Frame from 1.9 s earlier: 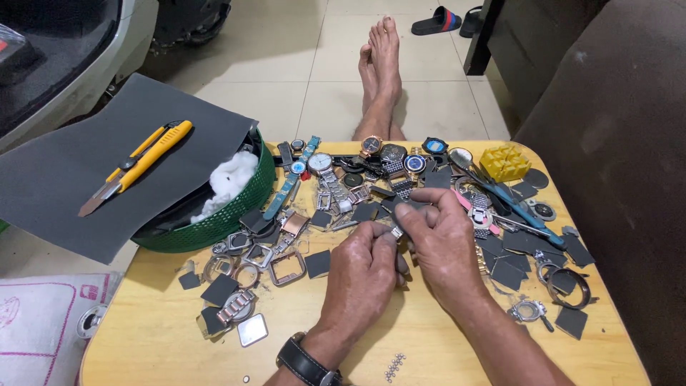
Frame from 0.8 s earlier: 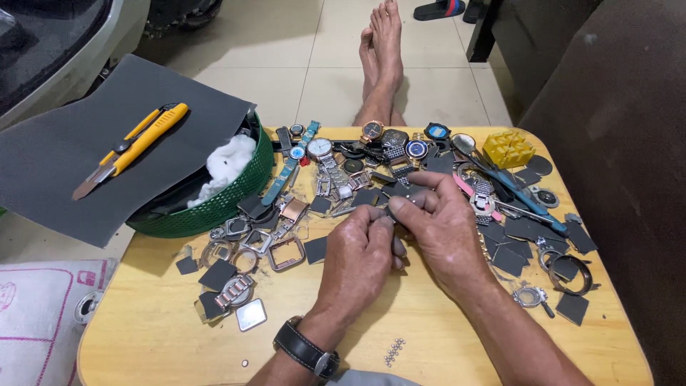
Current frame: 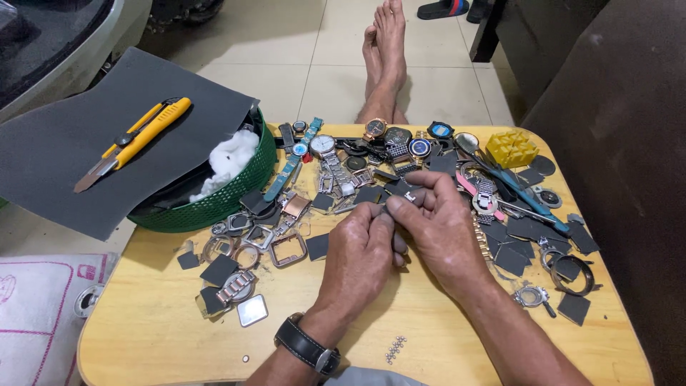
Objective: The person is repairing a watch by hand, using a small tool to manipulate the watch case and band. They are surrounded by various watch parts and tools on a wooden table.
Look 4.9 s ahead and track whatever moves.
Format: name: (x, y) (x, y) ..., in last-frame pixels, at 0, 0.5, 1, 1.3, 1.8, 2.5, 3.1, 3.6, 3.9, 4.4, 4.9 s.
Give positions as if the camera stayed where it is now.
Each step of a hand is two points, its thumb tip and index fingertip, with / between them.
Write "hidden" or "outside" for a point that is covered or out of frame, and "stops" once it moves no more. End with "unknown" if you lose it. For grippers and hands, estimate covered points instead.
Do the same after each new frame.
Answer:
silver metal watch band: (390, 212) (398, 216) (398, 217) (403, 218) (393, 214) (400, 215) (403, 216) (400, 217) (402, 216) (391, 205) (386, 197)
small dark sandpaper piece: (402, 192) (398, 190) (400, 192) (401, 190) (400, 192) (403, 189) (402, 190) (400, 190) (401, 190) (414, 200) (404, 208)
left hand: (385, 217)/(402, 229) (387, 222)/(402, 228) (397, 223)/(407, 225) (399, 226)/(410, 230) (393, 218)/(403, 227) (390, 220)/(403, 227) (388, 221)/(404, 226) (387, 218)/(402, 224) (387, 221)/(403, 223) (390, 210)/(374, 196) (389, 209)/(394, 235)
right hand: (391, 202)/(407, 180) (403, 188)/(414, 173) (405, 198)/(417, 175) (404, 196)/(420, 176) (399, 204)/(410, 176) (403, 192)/(422, 174) (411, 188)/(422, 174) (399, 191)/(415, 175) (407, 189)/(419, 176) (419, 184)/(428, 174) (407, 201)/(406, 187)

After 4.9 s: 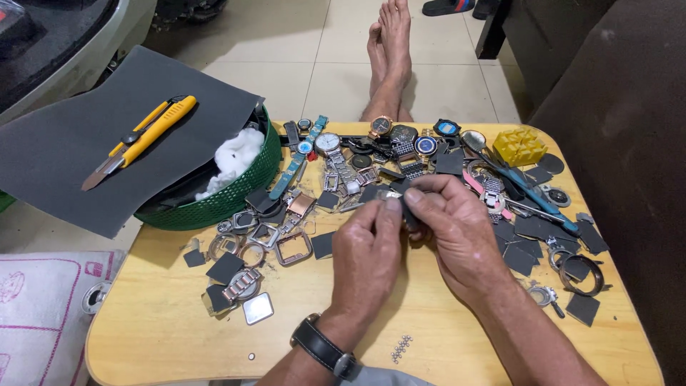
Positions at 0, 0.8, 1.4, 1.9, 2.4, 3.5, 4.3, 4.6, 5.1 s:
silver metal watch band: (391, 196) (392, 215) (407, 218) (411, 215) (412, 218) (396, 215) (404, 214) (405, 218) (395, 217)
small dark sandpaper piece: (409, 207) (400, 199) (403, 192) stops
left hand: (395, 207)/(399, 234) (390, 224)/(405, 230) (402, 226)/(417, 236) (402, 225)/(416, 232) (411, 229)/(412, 241) (401, 222)/(406, 235) (401, 224)/(409, 234) (405, 225)/(410, 237) (393, 222)/(406, 234)
right hand: (413, 200)/(411, 186) (396, 205)/(401, 184) (408, 191)/(417, 176) (412, 189)/(424, 174) (413, 198)/(422, 176) (399, 205)/(416, 170) (407, 194)/(411, 174) (404, 194)/(413, 185) (386, 194)/(413, 173)

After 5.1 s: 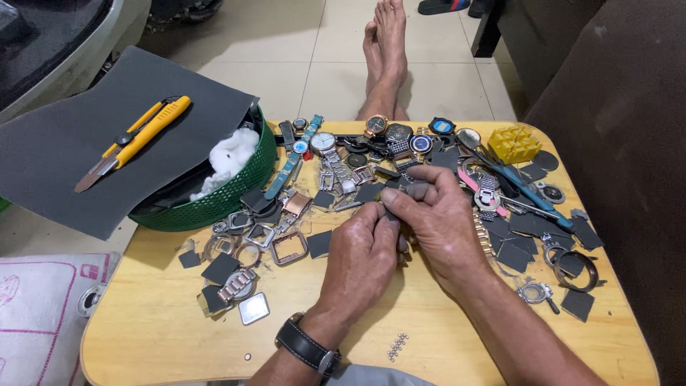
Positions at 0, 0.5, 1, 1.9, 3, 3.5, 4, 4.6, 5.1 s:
silver metal watch band: (390, 216) (405, 212) (406, 215) (399, 213) (397, 213) (387, 211) (401, 216) (392, 213) (404, 213)
left hand: (388, 220)/(401, 232) (401, 225)/(406, 235) (403, 227)/(407, 239) (396, 221)/(405, 231) (391, 217)/(403, 218) (383, 215)/(399, 218) (396, 224)/(408, 227) (401, 221)/(404, 217) (399, 226)/(403, 227)
right hand: (381, 193)/(408, 171) (408, 185)/(417, 171) (407, 192)/(417, 173) (405, 192)/(418, 169) (396, 189)/(414, 173) (389, 193)/(410, 176) (404, 191)/(419, 172) (401, 196)/(418, 172) (414, 186)/(426, 173)

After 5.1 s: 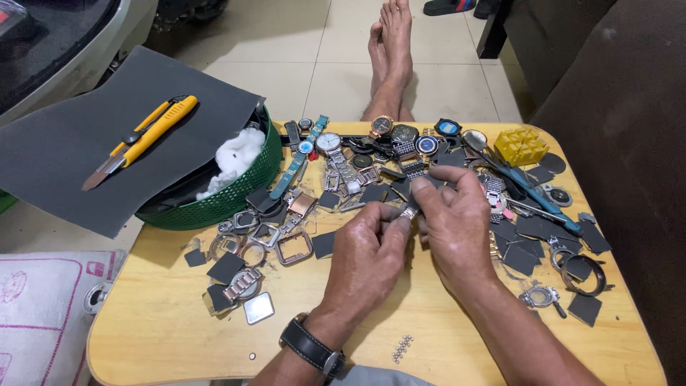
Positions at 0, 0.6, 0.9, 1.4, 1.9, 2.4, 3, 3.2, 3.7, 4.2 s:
left hand: (404, 226)/(408, 227) (401, 222)/(411, 223) (407, 226)/(414, 227) (400, 221)/(411, 224) (401, 224)/(409, 227) (402, 222)/(405, 231) (397, 219)/(405, 225) (398, 221)/(406, 226) (390, 218)/(406, 221) (396, 221)/(410, 225)
right hand: (419, 186)/(430, 173) (416, 178)/(425, 175) (409, 184)/(425, 184) (406, 188)/(418, 173) (412, 196)/(420, 173) (403, 203)/(412, 176) (402, 202)/(413, 170) (403, 196)/(413, 170) (403, 189)/(416, 172) (401, 188)/(417, 172)

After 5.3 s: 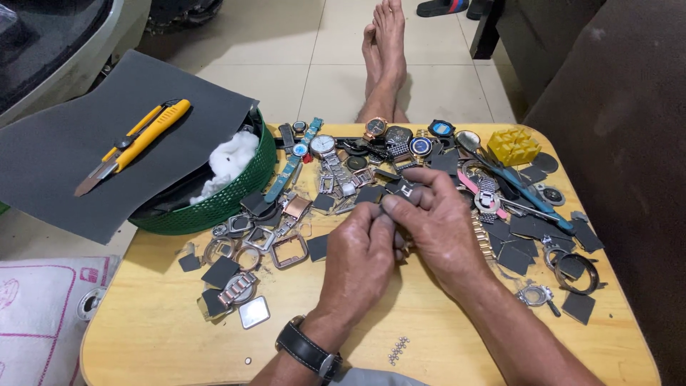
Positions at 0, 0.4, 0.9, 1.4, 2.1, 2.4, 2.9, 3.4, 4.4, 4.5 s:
silver metal watch band: (387, 216) (407, 218) (390, 213) (394, 214) (393, 214) (398, 215) (395, 219) (379, 213) (398, 233) (401, 237)
small dark sandpaper piece: (403, 191) (398, 190) (402, 192) (398, 192) (399, 194) (399, 192) (399, 193) (409, 205) (392, 202) (396, 201)
left hand: (391, 222)/(397, 230) (403, 230)/(410, 236) (382, 218)/(400, 220) (385, 221)/(399, 224) (384, 219)/(398, 226) (385, 220)/(399, 224) (395, 225)/(400, 235) (398, 215)/(393, 215) (383, 214)/(399, 211) (390, 217)/(401, 200)
right hand: (392, 204)/(405, 172) (404, 189)/(413, 176) (392, 196)/(410, 173) (393, 193)/(410, 176) (396, 195)/(410, 172) (402, 191)/(414, 172) (398, 200)/(409, 177) (403, 197)/(410, 180) (390, 201)/(392, 192) (396, 196)/(398, 189)

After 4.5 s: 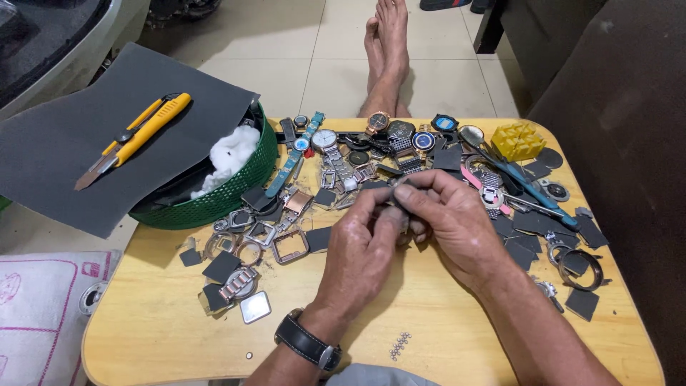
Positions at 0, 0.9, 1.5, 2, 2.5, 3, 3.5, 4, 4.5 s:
silver metal watch band: (403, 232) (404, 207) (392, 210) (408, 208) (403, 208) (399, 210) (393, 212) (397, 212) (388, 209)
small dark sandpaper piece: (398, 195) (408, 183) (409, 189) (400, 186) (401, 187) (401, 186) (397, 191) stops
left hand: (392, 210)/(403, 193) (391, 219)/(408, 219) (396, 220)/(400, 231) (402, 222)/(408, 231) (400, 221)/(409, 220) (396, 218)/(404, 229) (396, 220)/(402, 232) (394, 221)/(398, 231) (389, 217)/(393, 232)
right hand: (398, 189)/(400, 183) (406, 182)/(420, 166) (400, 198)/(408, 176) (405, 179)/(410, 179) (409, 188)/(411, 175) (401, 193)/(408, 174) (397, 198)/(401, 173) (401, 192)/(405, 176) (394, 197)/(399, 173)

